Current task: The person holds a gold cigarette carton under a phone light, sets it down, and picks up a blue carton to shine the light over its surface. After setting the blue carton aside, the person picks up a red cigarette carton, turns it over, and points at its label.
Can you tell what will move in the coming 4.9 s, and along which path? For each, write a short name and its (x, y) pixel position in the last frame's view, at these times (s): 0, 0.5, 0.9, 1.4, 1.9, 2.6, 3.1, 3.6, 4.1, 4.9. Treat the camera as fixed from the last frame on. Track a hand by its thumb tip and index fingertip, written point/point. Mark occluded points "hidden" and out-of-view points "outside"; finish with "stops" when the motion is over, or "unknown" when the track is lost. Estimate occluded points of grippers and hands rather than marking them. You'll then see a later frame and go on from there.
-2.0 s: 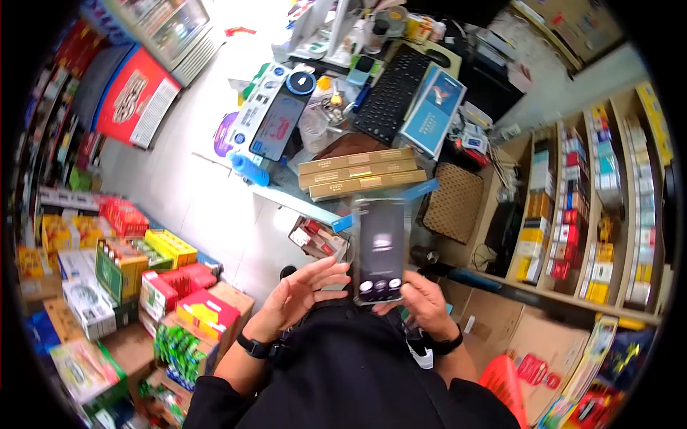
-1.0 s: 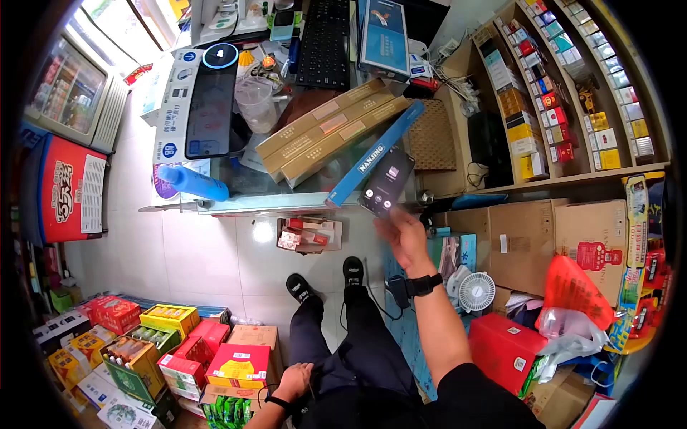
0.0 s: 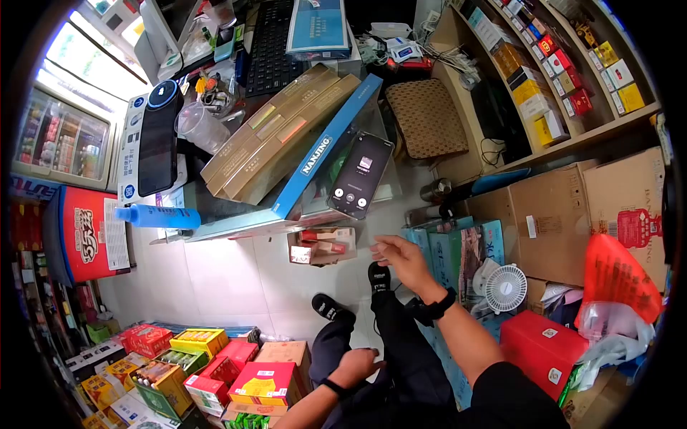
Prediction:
black smartphone: (361, 174) (361, 174) (362, 172) (376, 154) hidden hidden hidden hidden hidden hidden
red and cream Yuxi cigarette carton: hidden hidden hidden (309, 261) (306, 252) (298, 259) (309, 261) (330, 256) stops
left hand: (386, 365)/(376, 360) (398, 403)/(394, 406) (382, 343)/(382, 340) (299, 280)/(295, 273) (297, 257)/(295, 243) (266, 262)/(261, 253) (282, 268)/(269, 257) (337, 276)/(322, 253) (330, 273)/(314, 253) (329, 272)/(313, 253)
right hand: (382, 247)/(375, 242) (366, 205)/(363, 210) (366, 214)/(357, 210) (345, 247)/(344, 238) (317, 259)/(310, 241) (330, 254)/(322, 239) (347, 246)/(339, 224) (340, 246)/(339, 225) (338, 247)/(335, 226) (338, 247)/(333, 227)

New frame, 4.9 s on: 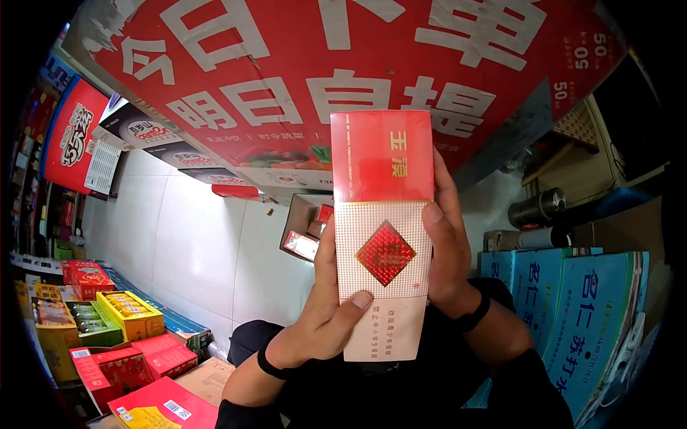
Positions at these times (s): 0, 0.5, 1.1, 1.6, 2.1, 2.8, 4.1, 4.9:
red and cream Yuxi cigarette carton: (383, 238) (393, 229) (368, 226) (390, 225) (390, 233) (359, 223) (417, 218) hidden
red and cream Yuxi cigarette carton: hidden hidden (332, 259) (332, 259) (332, 259) (332, 259) (331, 245) (328, 243)
red and cream Yuxi cigarette carton: (323, 216) (339, 220) (348, 222) (361, 228) (379, 223) (355, 216) (390, 210) hidden
left hand: (364, 292)/(332, 220) (367, 284)/(346, 209) (332, 223)/(326, 210) (335, 225)/(332, 211) (364, 236)/(375, 212) (329, 230)/(332, 204) (317, 257)/(312, 237) (357, 263)/(345, 209)
right hand: (433, 205)/(422, 152) (419, 207)/(439, 148) (375, 242)/(385, 213) (398, 233)/(403, 202) (401, 239)/(400, 222) (365, 244)/(370, 232) (374, 252)/(377, 238) (355, 219)/(369, 195)

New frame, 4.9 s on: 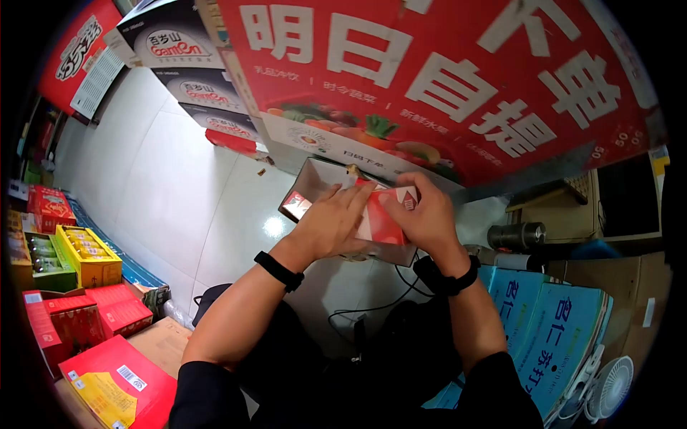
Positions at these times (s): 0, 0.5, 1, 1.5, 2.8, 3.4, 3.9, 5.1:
red and cream Yuxi cigarette carton: (381, 217) (446, 184) (501, 233) (488, 238) (463, 226) (458, 230) (456, 233) (453, 242)
left hand: (368, 244)/(371, 187) (418, 236)/(378, 145) (406, 205)/(404, 158) (392, 198)/(388, 157) (326, 189)/(390, 184) (324, 193)/(388, 190) (327, 197)/(389, 192) (324, 201)/(382, 197)
right hand: (387, 199)/(402, 180) (402, 242)/(409, 196) (477, 216)/(437, 189) (466, 207)/(425, 188) (431, 240)/(433, 191) (426, 253)/(442, 195) (421, 259)/(442, 206) (417, 265)/(443, 208)

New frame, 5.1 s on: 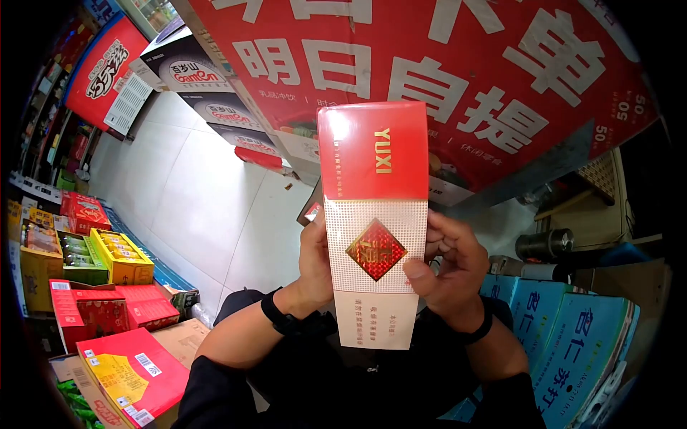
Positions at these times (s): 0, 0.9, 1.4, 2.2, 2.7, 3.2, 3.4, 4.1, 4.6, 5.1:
red and cream Yuxi cigarette carton: (376, 228) (379, 234) (383, 231) (395, 243) stops
left hand: (312, 206)/(369, 201) (339, 212)/(379, 202) (364, 231)/(372, 186) (375, 241)/(379, 204) (375, 241)/(386, 199) (383, 245)/(389, 201) (383, 245)/(388, 201) (382, 248)/(386, 195) (377, 239)/(388, 201) (373, 237)/(389, 204)
right hand: (400, 266)/(426, 209) (410, 251)/(423, 209) (414, 252)/(426, 213) (415, 231)/(426, 206) (421, 234)/(432, 206) (425, 239)/(437, 207) (424, 239)/(437, 207) (420, 244)/(439, 202) (417, 236)/(434, 205) (419, 234)/(434, 206)

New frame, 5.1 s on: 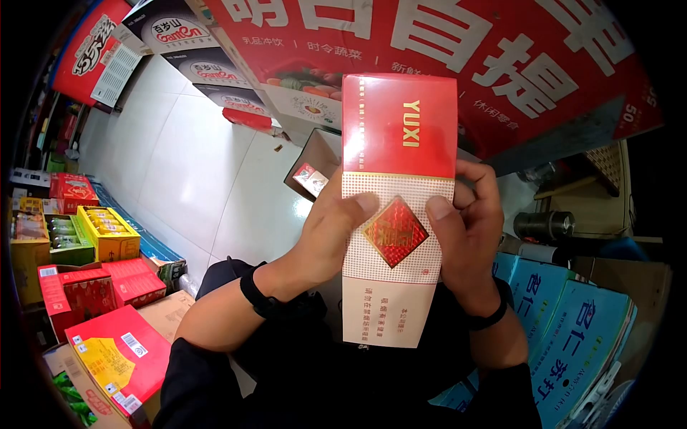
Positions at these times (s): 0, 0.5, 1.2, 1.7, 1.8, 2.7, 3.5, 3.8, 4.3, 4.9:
red and cream Yuxi cigarette carton: (397, 212) (399, 211) (399, 212) (394, 209) (389, 206) (380, 207) (414, 185) (426, 170) (370, 189) (397, 195)
red and cream Yuxi cigarette carton: (310, 179) (310, 179) (310, 179) (310, 179) (310, 179) (310, 179) (310, 179) (321, 187) (331, 164) (307, 138)
left hand: (370, 200)/(389, 162) (383, 206)/(390, 162) (383, 213)/(389, 164) (380, 202)/(374, 148) (376, 197)/(369, 146) (394, 191)/(369, 151) (368, 177)/(362, 118) (317, 196)/(327, 163) (334, 173)/(328, 139) (218, 95)/(235, 105)
right hand: (426, 199)/(443, 167) (425, 202)/(444, 164) (427, 208)/(447, 166) (421, 205)/(444, 161) (421, 203)/(440, 159) (423, 201)/(428, 165) (436, 191)/(462, 141) (436, 179)/(468, 145) (380, 206)/(399, 175) (382, 206)/(402, 180)

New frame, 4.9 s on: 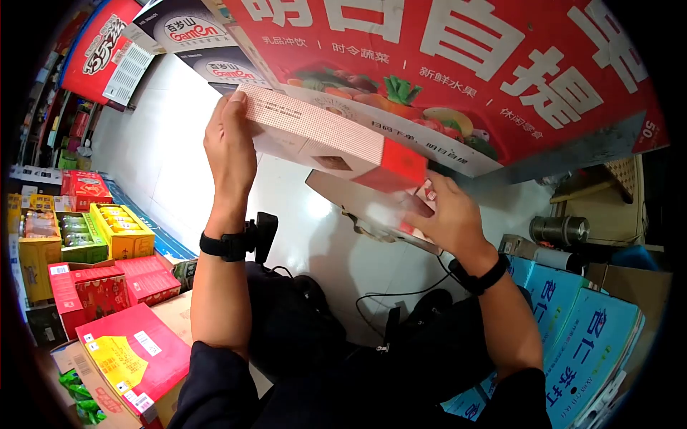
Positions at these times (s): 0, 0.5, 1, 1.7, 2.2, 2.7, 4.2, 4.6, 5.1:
red and cream Yuxi cigarette carton: (421, 201) (437, 232) hidden hidden hidden hidden hidden hidden hidden
red and cream Yuxi cigarette carton: (331, 142) (421, 174) (458, 211) (439, 225) (431, 219) (383, 215) (392, 180) (319, 124) (306, 125)
left hand: (239, 96)/(256, 107) (297, 152)/(323, 157) (428, 266)/(440, 200) (392, 184)/(402, 159) (384, 173)/(384, 139) (302, 202)/(400, 144) (317, 133)/(363, 127) (262, 126)/(282, 94) (241, 130)/(269, 92)
right hand: (405, 212)/(425, 185) (509, 174)/(502, 155) (502, 189)/(491, 151) (470, 208)/(473, 158) (465, 209)/(474, 159) (421, 234)/(436, 169) (469, 229)/(406, 205) (524, 198)/(407, 163) (463, 257)/(404, 178)

